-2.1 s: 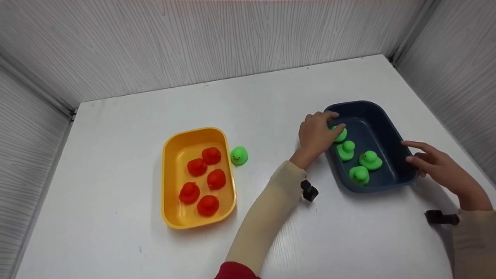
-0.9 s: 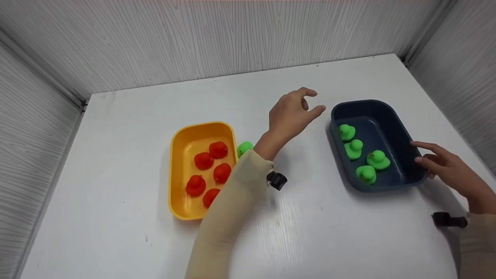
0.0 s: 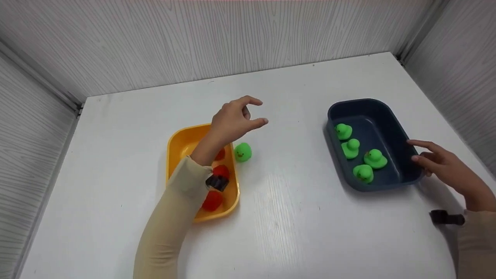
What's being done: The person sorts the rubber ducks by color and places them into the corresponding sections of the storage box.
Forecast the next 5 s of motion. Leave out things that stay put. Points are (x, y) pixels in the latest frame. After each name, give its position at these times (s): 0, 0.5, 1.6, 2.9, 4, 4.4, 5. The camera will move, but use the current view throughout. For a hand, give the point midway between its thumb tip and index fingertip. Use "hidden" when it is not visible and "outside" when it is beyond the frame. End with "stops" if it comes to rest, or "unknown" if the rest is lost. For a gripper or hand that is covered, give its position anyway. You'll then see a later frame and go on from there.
green rubber duck: (243, 152) (243, 152) (243, 152) (244, 141) (279, 124) (302, 118) (341, 116)
left hand: (262, 109) (250, 127) (241, 146) (241, 136) (274, 120) (296, 114) (335, 113)

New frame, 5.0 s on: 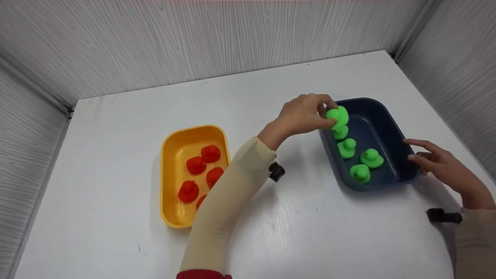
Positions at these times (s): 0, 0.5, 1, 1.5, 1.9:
green rubber duck: (337, 117) (363, 128) (373, 135) (387, 145) (392, 157)
left hand: (331, 113) (359, 125) (369, 132) (382, 142) (387, 154)

